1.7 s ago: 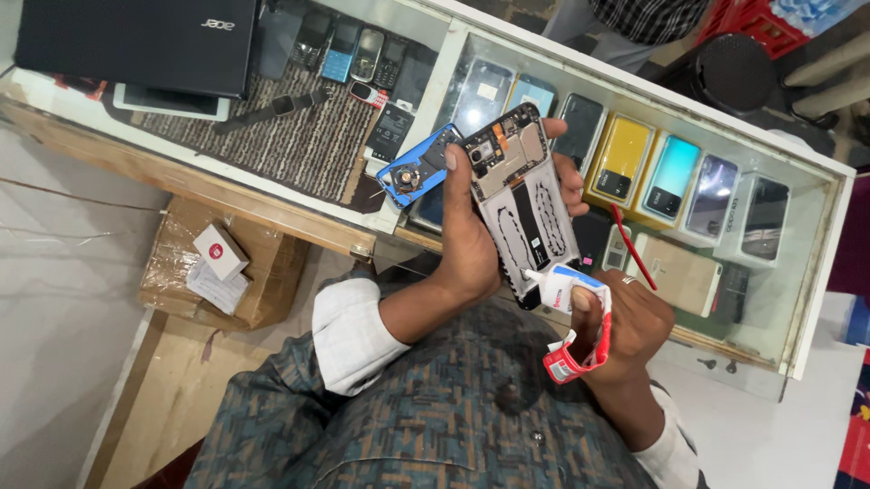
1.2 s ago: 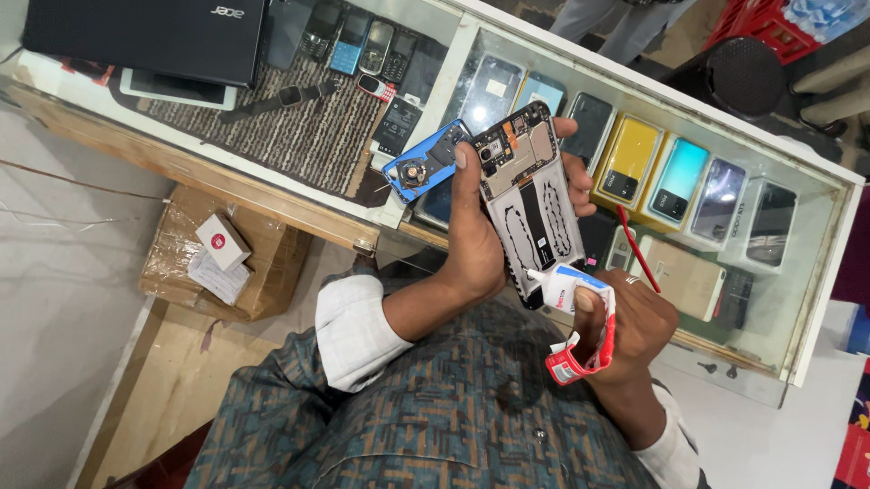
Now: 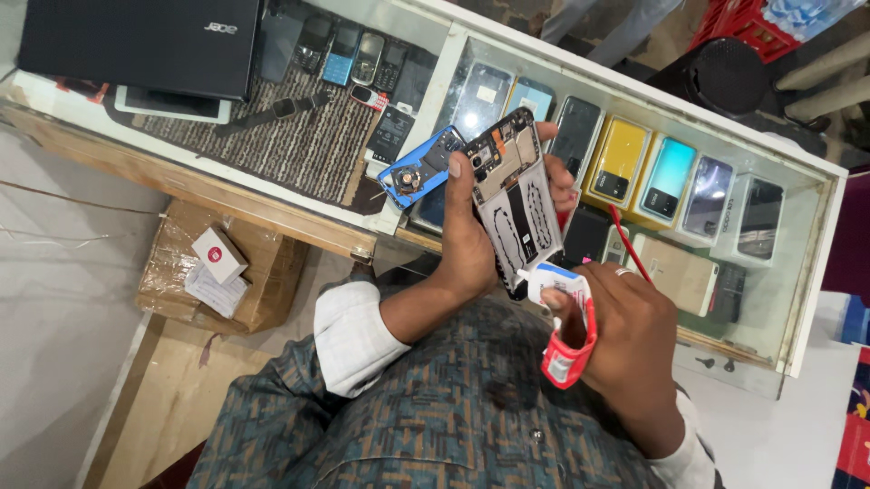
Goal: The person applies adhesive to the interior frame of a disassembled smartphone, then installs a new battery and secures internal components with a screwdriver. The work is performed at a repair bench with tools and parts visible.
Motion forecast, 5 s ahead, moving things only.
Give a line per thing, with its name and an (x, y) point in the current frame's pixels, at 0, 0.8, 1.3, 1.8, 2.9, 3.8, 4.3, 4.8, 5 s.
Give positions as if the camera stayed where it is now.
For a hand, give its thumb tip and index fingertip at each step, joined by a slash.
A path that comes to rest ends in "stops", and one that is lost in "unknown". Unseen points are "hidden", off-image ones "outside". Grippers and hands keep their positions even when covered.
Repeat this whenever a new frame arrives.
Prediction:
red and white glue tube: (574, 321) (588, 273) (582, 272) (581, 274) (578, 284) (577, 298) (583, 303) (579, 303) (574, 306)
right hand: (545, 294)/(573, 293) (570, 233)/(575, 253) (566, 229)/(572, 257) (569, 232)/(577, 263) (565, 243)/(571, 262) (563, 253)/(576, 274) (577, 259)/(580, 273) (572, 253)/(581, 278) (547, 266)/(576, 265)

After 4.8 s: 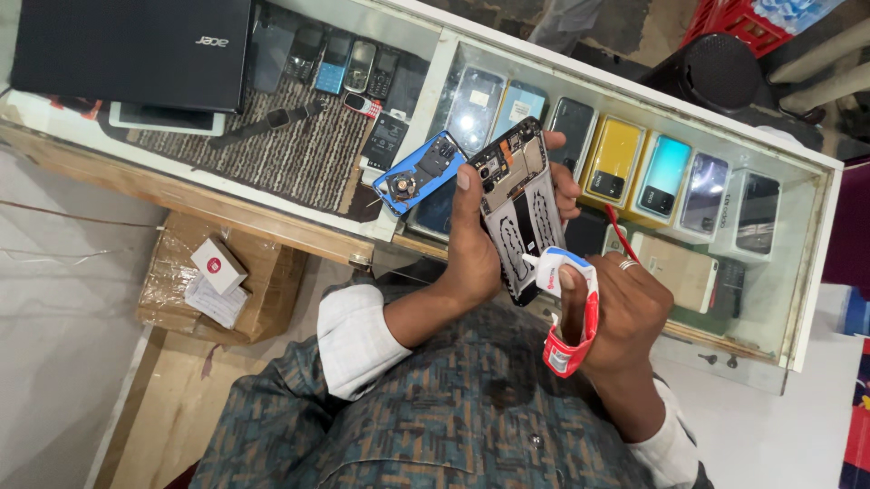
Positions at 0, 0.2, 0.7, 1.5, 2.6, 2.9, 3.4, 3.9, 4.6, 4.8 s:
red and white glue tube: (575, 307) (570, 310) (625, 296) (603, 300) (588, 315) (621, 308) (609, 303) (611, 305) (600, 310) (597, 309)
right hand: (567, 258)/(577, 282) (543, 272)/(571, 270) (591, 257)/(589, 259) (576, 255)/(586, 260) (556, 269)/(573, 286) (583, 266)/(587, 276) (581, 261)/(580, 275) (579, 262)/(578, 276) (571, 262)/(588, 292) (571, 262)/(589, 295)

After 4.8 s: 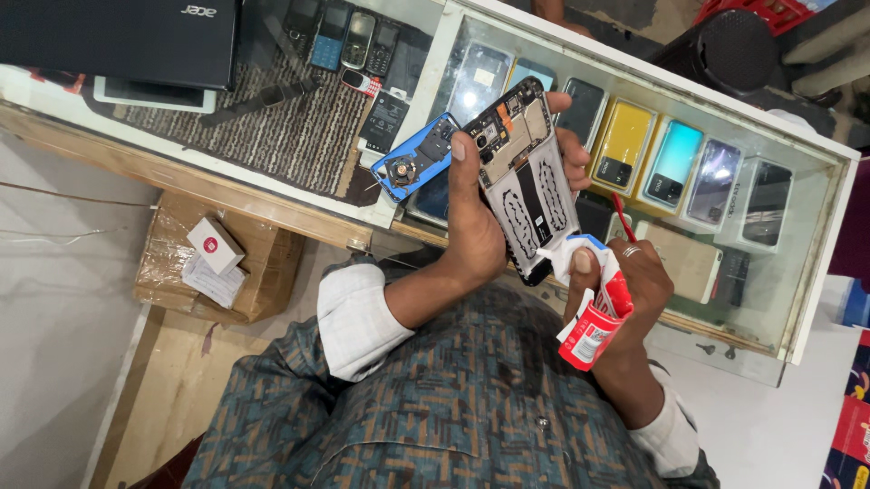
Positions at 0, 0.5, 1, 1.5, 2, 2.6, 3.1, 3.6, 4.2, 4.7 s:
opened smartphone with exposed interior: (522, 179) (519, 178) (519, 180) (521, 183) (530, 232) (454, 236) (457, 221) (462, 213) (472, 208) (484, 204)
red and white glue tube: (602, 292) (595, 298) (586, 301) (577, 305) (723, 283) (675, 254) (622, 269) (585, 288) stops
left hand: (449, 136)/(562, 109) (441, 137)/(554, 110) (442, 136)/(553, 111) (449, 138)/(556, 118) (474, 160)/(567, 163) (373, 191)/(472, 166) (362, 189)/(470, 155) (373, 189)/(478, 159) (383, 183)/(489, 149) (397, 173)/(504, 140)
right hand: (579, 244)/(595, 277) (577, 246)/(584, 276) (572, 251)/(585, 278) (568, 256)/(585, 277) (688, 272)/(662, 303) (658, 243)/(611, 291) (574, 245)/(571, 269) (556, 244)/(568, 261) (561, 244)/(572, 251) (571, 241)/(580, 255)

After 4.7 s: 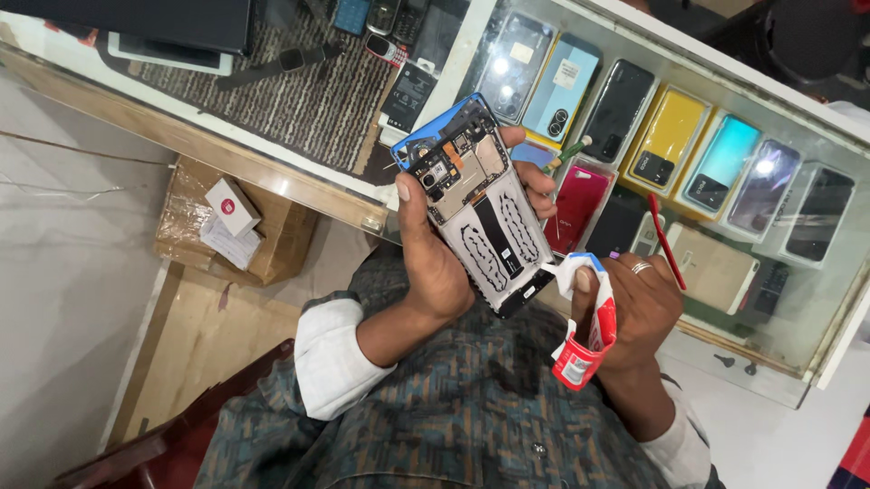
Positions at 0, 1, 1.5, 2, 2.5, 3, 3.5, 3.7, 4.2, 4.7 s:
opened smartphone with exposed interior: (485, 217) (472, 231) (414, 224) (410, 227) (478, 243) (509, 231) (496, 225) (508, 231) (492, 227) (480, 232)
red and white glue tube: (591, 312) (689, 259) (601, 253) (581, 226) (537, 183) (546, 179) (545, 185) (570, 188) (562, 243) (550, 238)
left hand: (388, 177)/(516, 144) (395, 149)/(505, 148) (337, 157)/(437, 152) (333, 158)/(431, 159) (439, 160)/(520, 179) (483, 145)/(551, 173) (468, 145)/(542, 172) (476, 149)/(558, 173) (488, 137)/(562, 181) (474, 148)/(540, 196)
right hand: (582, 259)/(590, 273) (661, 249)/(661, 240) (585, 255)/(594, 247) (581, 224)/(600, 214) (556, 184)/(549, 174) (537, 175)/(533, 160) (545, 210)/(561, 182) (561, 210)/(573, 199) (595, 242)/(592, 233) (561, 221)/(571, 207)

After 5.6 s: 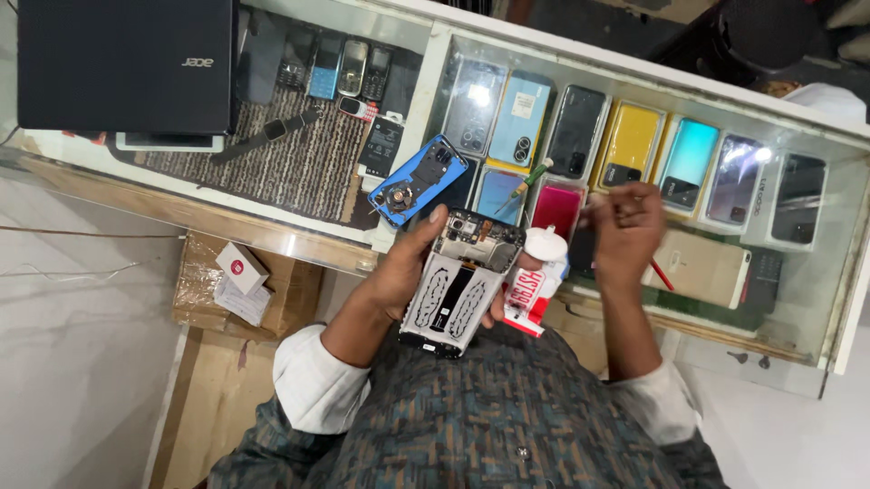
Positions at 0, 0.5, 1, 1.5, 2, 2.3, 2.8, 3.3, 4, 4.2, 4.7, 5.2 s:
opened smartphone with exposed interior: (459, 285) (487, 289) (490, 287) (486, 288) (482, 291) (478, 294) (500, 280) (443, 241) (288, 236) (324, 230) (451, 253) (538, 263)
red and white glue tube: (533, 278) (562, 295) (563, 294) (558, 297) (544, 310) (538, 314) (579, 275) (712, 274) (708, 268) stops
small white glue cap: (595, 200) (637, 235) (616, 242) (607, 242) (607, 246) (580, 263) (603, 216) (721, 236) stops
black Touchtek battery: (582, 250) (582, 250) (582, 250) (582, 250) (582, 250) (582, 250) (582, 250) (582, 250) (582, 250) (589, 236) (616, 245) (690, 250)
left hand: (437, 202)/(525, 262) (471, 204)/(554, 271) (473, 200)/(553, 276) (466, 200)/(552, 270) (466, 211)/(539, 275) (460, 214)/(542, 272) (499, 188)/(575, 251) (365, 171)/(480, 170) (204, 210)/(289, 170) (253, 184)/(345, 168) (387, 179)/(479, 181) (466, 197)/(558, 185)
right hand: (590, 173)/(608, 171) (649, 226)/(626, 224) (635, 230)/(623, 227) (622, 234)/(613, 232) (607, 251)/(599, 246) (580, 271)/(579, 264) (606, 250)/(615, 216) (723, 232)/(739, 219) (535, 222)/(555, 216) (566, 229)/(610, 225) (604, 231)/(628, 213) (702, 241)/(680, 225)

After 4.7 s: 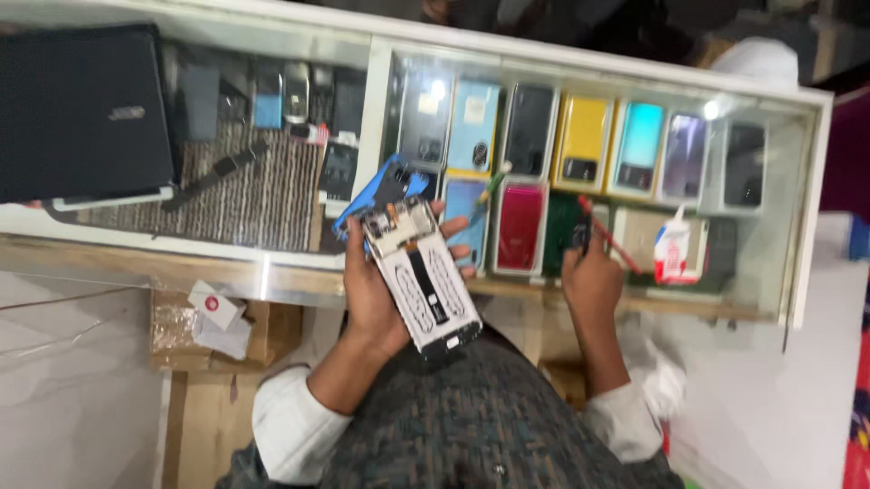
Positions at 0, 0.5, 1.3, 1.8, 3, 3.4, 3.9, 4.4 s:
opened smartphone with exposed interior: (421, 281) (507, 279) (421, 223) (440, 228) (458, 209) (460, 213) (483, 235) (490, 249)
black Touchtek battery: (580, 240) (635, 236) (641, 273) (568, 256) (497, 242) (488, 246) (508, 268) (503, 277)
left hand: (346, 219)/(438, 204) (427, 228)/(515, 199) (325, 163)/(429, 133) (357, 160)/(463, 147) (386, 151)/(486, 134) (390, 152)/(494, 143) (399, 169)/(513, 164) (494, 238)/(520, 195)
right hand: (568, 229)/(588, 208) (658, 231)/(637, 217) (649, 270)/(609, 254) (568, 272)/(561, 249) (492, 253)/(514, 218) (480, 259)/(506, 214) (505, 269)/(504, 264) (512, 287)/(520, 273)

